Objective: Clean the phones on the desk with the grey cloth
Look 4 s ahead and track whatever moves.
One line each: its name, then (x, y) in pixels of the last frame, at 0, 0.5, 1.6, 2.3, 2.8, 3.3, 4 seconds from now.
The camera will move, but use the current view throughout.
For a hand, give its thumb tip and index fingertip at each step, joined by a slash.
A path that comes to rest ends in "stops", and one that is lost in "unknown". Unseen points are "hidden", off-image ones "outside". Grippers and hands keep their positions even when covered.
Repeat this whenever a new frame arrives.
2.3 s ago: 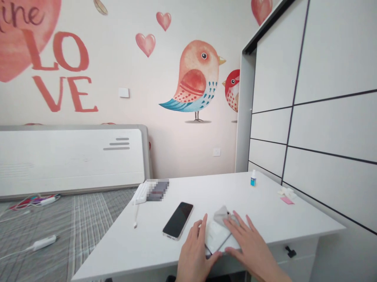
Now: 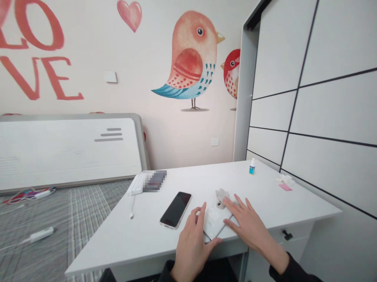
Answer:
grey cloth: (223, 196) (207, 215) (208, 220) (208, 218) (213, 209) (231, 203) (229, 212)
white phone: (215, 220) (221, 214) (220, 213) (220, 213) (221, 216) (215, 220) (199, 207)
left hand: (211, 238)/(205, 204) (211, 240)/(204, 204) (210, 240)/(204, 205) (209, 235)/(206, 204) (217, 236)/(206, 203) (215, 243)/(206, 208) (207, 225)/(199, 207)
right hand: (218, 231)/(216, 206) (215, 246)/(208, 214) (211, 249)/(204, 217) (211, 248)/(207, 217) (220, 247)/(215, 216) (234, 225)/(229, 210) (231, 222)/(228, 216)

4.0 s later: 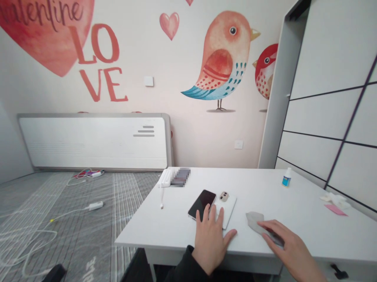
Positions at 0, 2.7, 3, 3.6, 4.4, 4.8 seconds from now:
grey cloth: (259, 223) (217, 175) (233, 178) (294, 172) (276, 208) (268, 210)
white phone: (224, 210) (223, 198) stops
left hand: (235, 232)/(225, 210) (226, 191)/(225, 199) (236, 190)/(235, 196) (254, 173)/(251, 176) (257, 216)/(249, 198) (256, 213)/(249, 200)
right hand: (262, 235)/(258, 227) (235, 200)/(234, 201) (248, 194)/(245, 195) (284, 178)/(277, 177) (276, 196)/(273, 193) (276, 169)/(277, 168)

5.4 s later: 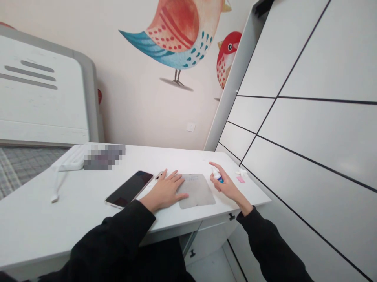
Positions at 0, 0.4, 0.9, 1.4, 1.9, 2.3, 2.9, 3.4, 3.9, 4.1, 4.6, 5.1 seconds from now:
white phone: (160, 177) (160, 177) (160, 177) (160, 177) (160, 177) (160, 177) (160, 177) (160, 177) (134, 188) (132, 189) (124, 192) (119, 196)
lilac phone: (130, 189) (130, 189) (130, 189) (130, 189) (130, 189) (135, 188) (131, 189) (170, 200) (184, 194) (181, 197) (175, 202) (167, 212)
clear phone case: (130, 190) (130, 190) (130, 190) (130, 190) (130, 190) (135, 189) (131, 190) (170, 201) (184, 195) (181, 198) (175, 203) (167, 213)
small blue spray bottle: (218, 176) (213, 185) (207, 185) (207, 183) (227, 161) (228, 165) stops
left hand: (189, 194)/(186, 181) (190, 202)/(187, 180) (190, 201)/(187, 180) (190, 201)/(187, 180) (183, 194)/(181, 176) (136, 201)/(130, 184) (124, 206)/(119, 180) (163, 218)/(163, 191) (145, 202)/(144, 187) (136, 203)/(142, 185) (114, 198)/(121, 190) (124, 201)/(124, 191)
right hand: (212, 177)/(209, 163) (206, 185)/(201, 177) (205, 188)/(199, 181) (204, 187)/(198, 181) (222, 160)/(224, 158) (224, 166)/(232, 163) (202, 179)/(202, 175) (181, 183)/(173, 182) (197, 176)/(192, 179) (194, 179)/(189, 180) (189, 182)/(183, 183) (182, 186)/(175, 188)

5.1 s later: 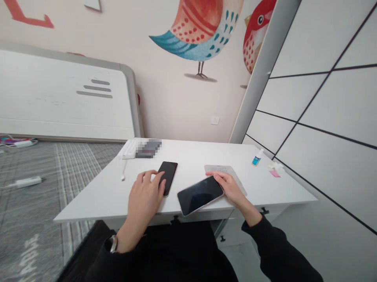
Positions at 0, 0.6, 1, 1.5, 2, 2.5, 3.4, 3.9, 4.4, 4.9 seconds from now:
grey cloth: (224, 174) (224, 174) (224, 174) (224, 174) (224, 174) (224, 174) (224, 174) (224, 174) (217, 183) (206, 181)
white phone: (166, 177) (158, 176) stops
lilac phone: (200, 195) (194, 203) (191, 209) (190, 208) (189, 193) (191, 195) (180, 189) (176, 187) (198, 189) (211, 191)
clear phone case: (200, 196) (194, 204) (191, 210) (190, 209) (189, 195) (191, 197) (194, 201) (194, 159) stops
left hand: (168, 182)/(166, 175) (173, 206)/(192, 184) (176, 206)/(191, 189) (177, 205)/(192, 185) (172, 197)/(186, 172) (183, 200)/(189, 173) (174, 200)/(181, 177) (181, 188)/(178, 182) (199, 189)/(197, 175) (210, 188)/(206, 183)
right hand: (213, 174)/(206, 175) (213, 194)/(201, 188) (214, 206)/(199, 195) (212, 203)/(202, 196) (209, 208)/(197, 192) (208, 208)/(197, 191) (203, 201)/(195, 194) (208, 152)/(206, 148) (228, 172)/(232, 174) (230, 179)/(228, 173)

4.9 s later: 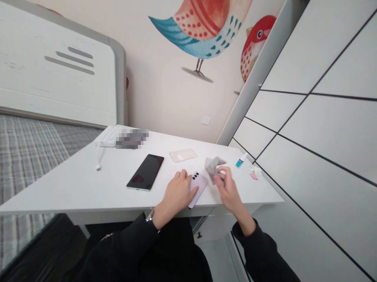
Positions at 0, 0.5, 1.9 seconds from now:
grey cloth: (214, 168) (199, 183) (203, 188)
lilac phone: (196, 189) (191, 196) (192, 192)
left hand: (195, 185)/(191, 180) (192, 204)/(189, 174) (187, 206)/(187, 172)
right hand: (217, 177)/(215, 171) (189, 200)/(190, 181) (193, 209)/(194, 185)

